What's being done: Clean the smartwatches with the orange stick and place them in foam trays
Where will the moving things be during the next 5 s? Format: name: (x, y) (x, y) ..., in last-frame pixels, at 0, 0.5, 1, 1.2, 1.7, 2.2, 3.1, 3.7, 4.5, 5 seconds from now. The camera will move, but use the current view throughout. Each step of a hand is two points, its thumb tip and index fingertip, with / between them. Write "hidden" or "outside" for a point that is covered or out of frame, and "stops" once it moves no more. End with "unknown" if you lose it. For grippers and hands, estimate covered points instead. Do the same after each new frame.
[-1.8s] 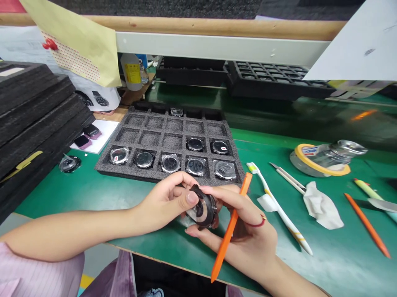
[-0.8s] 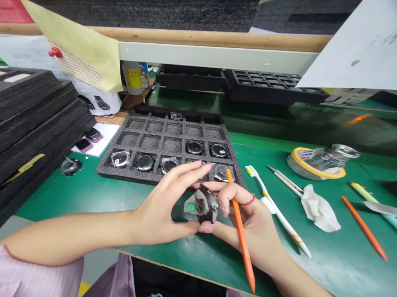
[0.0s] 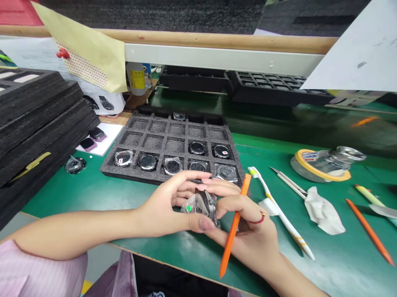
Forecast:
orange stick: (235, 224) (236, 227) outside outside outside (262, 265) (246, 282) (246, 281) (245, 287) (244, 272)
round black smartwatch: (205, 207) (204, 209) (198, 214) (201, 214) (199, 213) (197, 212) stops
clear film with green dot: (195, 206) (197, 207) (198, 214) (200, 215) (198, 215) stops
left hand: (219, 228)/(210, 177) (214, 215)/(210, 177) (212, 212)/(210, 214) (215, 213)/(208, 217) (207, 219)/(207, 201) (206, 216)/(206, 208) (208, 213)/(205, 208) stops
right hand: (197, 220)/(218, 221) (192, 224)/(217, 219) (375, 156)/(316, 175) outside/(382, 149) (364, 164)/(349, 172) (224, 226)/(230, 236) (221, 238)/(225, 252) (221, 235)/(222, 246) (222, 237)/(224, 252) (221, 236)/(224, 251)

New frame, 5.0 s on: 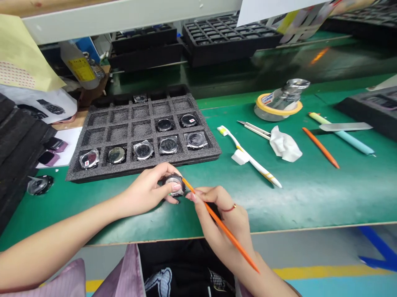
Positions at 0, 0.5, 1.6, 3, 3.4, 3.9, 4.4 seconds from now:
orange stick: (220, 224) (298, 176) (229, 208) (222, 234) (225, 240) (217, 228) (278, 164)
left hand: (184, 184)/(181, 181) (183, 187)/(180, 182) (180, 192)/(184, 184) (183, 188)/(183, 184) stops
right hand: (198, 201)/(201, 213) (256, 154)/(255, 153) (193, 190)/(194, 195) (198, 201)/(198, 211) (198, 200)/(198, 210) (196, 198)/(196, 209) (254, 155)/(251, 146)

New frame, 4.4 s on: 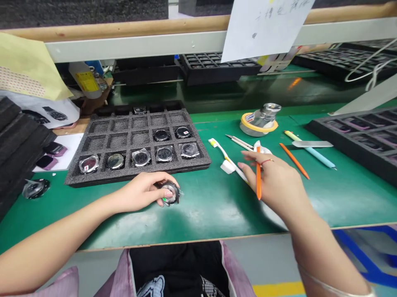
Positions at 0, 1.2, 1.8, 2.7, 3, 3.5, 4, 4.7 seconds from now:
orange stick: (259, 173) (232, 163) (229, 160) (219, 166) (207, 194) (203, 198) (206, 202) (208, 192)
round black smartwatch: (170, 193) (171, 196) (171, 196) (166, 190) (165, 188) (173, 182) (171, 187) (168, 183)
white and yellow toothbrush: (236, 167) (205, 154) (203, 153) (242, 154) stops
clear film with green dot: (168, 195) (169, 197) (169, 198) (162, 190) (162, 190) (168, 186) (170, 191) (171, 187)
left hand: (175, 193)/(178, 190) (170, 196)/(182, 173) (171, 197)/(183, 175) (180, 202)/(170, 178) (179, 207)/(176, 181) (170, 184)/(170, 178) (169, 187)/(181, 173) (175, 193)/(172, 178)
right hand: (239, 165)/(237, 157) (187, 144)/(204, 161) (185, 144)/(200, 161) (191, 144)/(189, 160) (169, 189)/(180, 194) (175, 189)/(180, 194) (174, 191)/(186, 196) (177, 182)/(185, 184)

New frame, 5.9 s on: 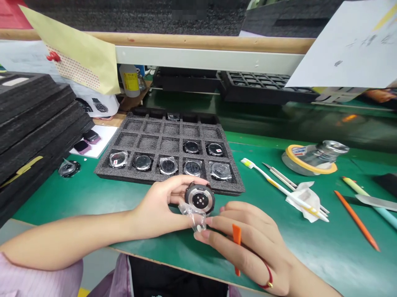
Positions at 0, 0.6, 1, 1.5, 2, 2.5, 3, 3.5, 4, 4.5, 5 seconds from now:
orange stick: (260, 229) (291, 214) (258, 226) (239, 223) (256, 225) (258, 215) (241, 212) (252, 210) (249, 217) (306, 208) (299, 205)
round black smartwatch: (200, 200) (200, 199) (200, 197) (200, 198) (206, 201) (171, 143) stops
round black smartwatch: (174, 117) (174, 117) (174, 117) (174, 117) (174, 117) (174, 117) (166, 114) (182, 118) (213, 199) (203, 196) (204, 197)
clear film with green dot: (212, 200) (229, 181) (205, 202) (203, 200) (207, 202) (171, 143) stops
clear protective film: hidden hidden hidden hidden hidden hidden hidden (181, 118) (208, 199) (242, 175) (232, 173)
left hand: (208, 224)/(206, 185) (211, 225)/(206, 185) (213, 230)/(207, 184) (199, 207)/(207, 184) (205, 194)/(199, 173) (172, 150)/(176, 138) (174, 118)/(171, 113) (189, 117)/(185, 116) (207, 175)/(209, 201) (200, 174)/(219, 192) (200, 175)/(220, 193)

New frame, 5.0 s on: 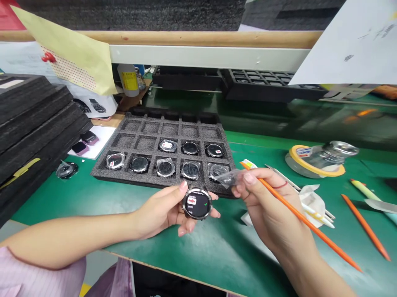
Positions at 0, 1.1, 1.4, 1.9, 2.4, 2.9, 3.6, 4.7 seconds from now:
orange stick: (298, 214) (226, 238) (234, 241) (234, 240) (375, 216) outside (260, 247) (269, 263)
round black smartwatch: (197, 204) (195, 216) (198, 213) (198, 211) (196, 209) (194, 220) (193, 219) (199, 217)
clear protective film: (229, 178) (204, 217) (211, 216) (212, 213) (206, 202) hidden hidden hidden
left hand: (194, 180)/(216, 198) (204, 195)/(199, 209) (205, 191)/(195, 200) (205, 199)/(194, 203) (206, 215)/(182, 202) (201, 223)/(201, 219) (201, 224)/(202, 220) (205, 222)/(201, 219)
right hand: (242, 174)/(242, 181) (187, 236)/(188, 192) (188, 234)/(192, 190) (190, 236)/(194, 192) (326, 165)/(279, 162) (394, 144)/(371, 149) (215, 221)/(217, 231) (221, 224)/(227, 237)

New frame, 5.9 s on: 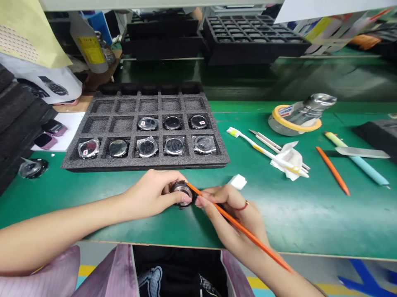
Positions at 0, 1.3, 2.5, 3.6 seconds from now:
orange stick: (238, 225) (247, 250) (243, 247) (237, 239)
left hand: (191, 198)/(190, 196) (191, 199)/(187, 195) (186, 193)/(189, 189) (189, 189)/(188, 186)
right hand: (207, 205)/(214, 217) (208, 209)/(213, 221) (205, 210)/(207, 220) (202, 205)/(204, 213)

